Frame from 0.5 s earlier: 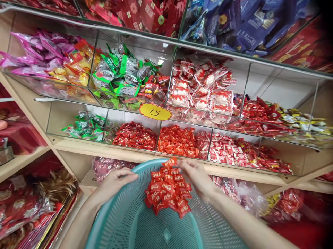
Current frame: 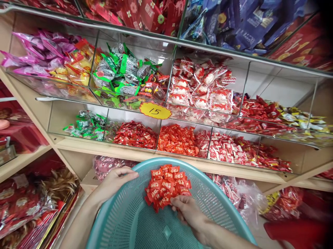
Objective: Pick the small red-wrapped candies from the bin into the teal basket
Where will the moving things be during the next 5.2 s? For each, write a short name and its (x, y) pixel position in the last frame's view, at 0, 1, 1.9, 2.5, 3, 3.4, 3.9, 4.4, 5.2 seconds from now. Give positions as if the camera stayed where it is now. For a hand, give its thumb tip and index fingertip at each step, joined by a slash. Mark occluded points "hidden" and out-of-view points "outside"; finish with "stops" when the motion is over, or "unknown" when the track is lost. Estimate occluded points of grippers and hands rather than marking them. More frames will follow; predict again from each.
teal plastic basket: (169, 213) (169, 213) (170, 215) (170, 215) (170, 215) (170, 216) (170, 216) (171, 213) (170, 206)
small red-wrapped candy: (168, 200) (144, 195) (158, 204) (158, 204) (155, 207) (153, 210) (146, 205) stops
right hand: (171, 196)/(176, 207) (151, 193)/(151, 202) (165, 203)/(165, 211) (167, 202)/(165, 210) unknown

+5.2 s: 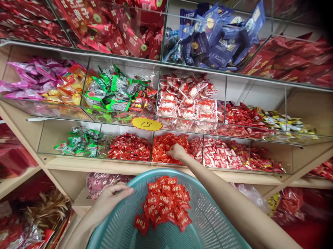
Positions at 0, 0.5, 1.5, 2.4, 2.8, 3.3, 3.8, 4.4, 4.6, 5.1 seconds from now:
teal plastic basket: (168, 224) (167, 225) (167, 227) (168, 233) (168, 232) (168, 229) (169, 223) (169, 217) (169, 218) (167, 226)
small red-wrapped candy: hidden hidden (166, 155) (145, 221) (142, 211) (140, 218) stops
right hand: (167, 153)/(170, 154) (166, 156)/(169, 154) (170, 153)/(171, 159) (152, 217)/(155, 226) (148, 199)/(147, 206) (147, 195)/(147, 200) (181, 144)/(180, 145) (174, 149)/(178, 148) (175, 151)/(178, 150) (177, 146)/(178, 148)

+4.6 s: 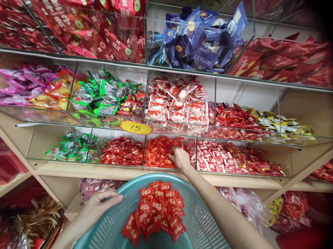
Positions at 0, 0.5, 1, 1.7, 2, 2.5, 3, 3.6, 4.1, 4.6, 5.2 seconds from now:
teal plastic basket: (157, 228) (155, 237) (149, 241) (151, 242) (153, 240) (153, 237) (151, 232) (154, 239) (153, 240) (153, 243) (152, 240)
small red-wrapped candy: hidden (170, 148) (144, 191) (129, 217) (131, 214) (129, 218) stops
small red-wrapped candy: hidden hidden hidden hidden hidden hidden hidden hidden (173, 162) (142, 200) (130, 209)
right hand: (169, 155)/(173, 153) (170, 149)/(172, 151) (154, 185)/(153, 187) (132, 202)/(136, 210) (134, 200)/(137, 206) (138, 183)/(141, 187) (170, 147)/(171, 145) (173, 147)/(171, 146) (177, 164)/(176, 165) (149, 203)/(151, 208) (140, 206)/(143, 210)

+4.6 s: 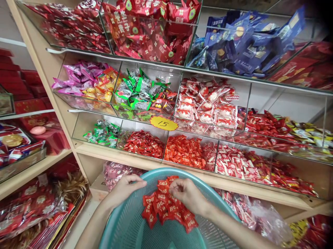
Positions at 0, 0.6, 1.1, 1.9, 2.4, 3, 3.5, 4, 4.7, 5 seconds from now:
teal plastic basket: (174, 223) (173, 221) (174, 221) (174, 219) (174, 215) (174, 217) (175, 220) stops
small red-wrapped candy: (165, 186) (152, 192) stops
small red-wrapped candy: hidden hidden hidden hidden hidden hidden (195, 159) (174, 181) (165, 182) (164, 183)
right hand: (171, 190)/(172, 195) (160, 192)/(163, 196) (164, 188)/(166, 194) (177, 154)/(178, 158) (182, 151)/(183, 146) (185, 146)/(185, 147) (199, 158)/(196, 161) (182, 179)/(183, 186) (176, 188)/(179, 193) (175, 186)/(177, 191)

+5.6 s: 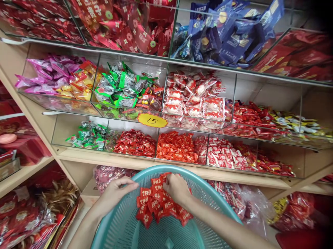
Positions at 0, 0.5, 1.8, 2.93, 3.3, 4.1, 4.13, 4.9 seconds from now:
small red-wrapped candy: hidden hidden hidden (171, 147) (159, 182) (148, 187) (148, 187) (153, 185)
right hand: (168, 183)/(169, 186) (167, 178)/(170, 183) (171, 146)/(173, 152) (175, 145)/(173, 147) (163, 178)/(165, 182) (152, 184)/(155, 186) (152, 184)/(154, 186) (157, 177)/(161, 183)

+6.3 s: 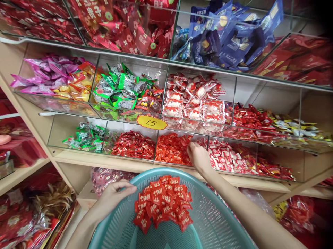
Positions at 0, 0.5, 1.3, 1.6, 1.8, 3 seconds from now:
small red-wrapped candy: (186, 147) (166, 168) (155, 181) (154, 183) stops
right hand: (189, 148)/(189, 149) (174, 171)/(174, 175) (160, 178)/(163, 184) (159, 181)/(165, 185) (160, 181)/(164, 185) (180, 147)/(182, 141)

